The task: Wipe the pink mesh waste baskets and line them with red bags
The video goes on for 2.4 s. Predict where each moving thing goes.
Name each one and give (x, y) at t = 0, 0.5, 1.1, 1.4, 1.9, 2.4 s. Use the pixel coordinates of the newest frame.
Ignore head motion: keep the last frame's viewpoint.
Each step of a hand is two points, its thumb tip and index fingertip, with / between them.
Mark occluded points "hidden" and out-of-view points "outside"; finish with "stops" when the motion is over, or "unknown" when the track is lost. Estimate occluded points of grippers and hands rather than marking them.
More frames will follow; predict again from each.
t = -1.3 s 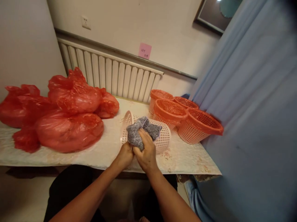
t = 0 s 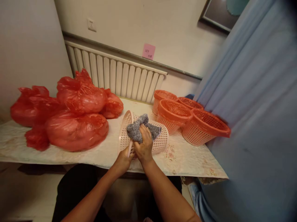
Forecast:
gray cleaning cloth: (141, 128) (168, 130) (145, 141) (144, 128) (145, 130) (169, 138)
left hand: (136, 151)/(138, 144) (134, 159)/(138, 152) (134, 159)/(139, 153) (134, 162)/(138, 159) (141, 151)/(143, 143) (140, 155)/(145, 149)
right hand: (138, 140)/(137, 126) (167, 135)/(168, 128) (139, 151)/(143, 139) (139, 133)/(140, 122) (143, 137)/(142, 125) (167, 144)/(168, 136)

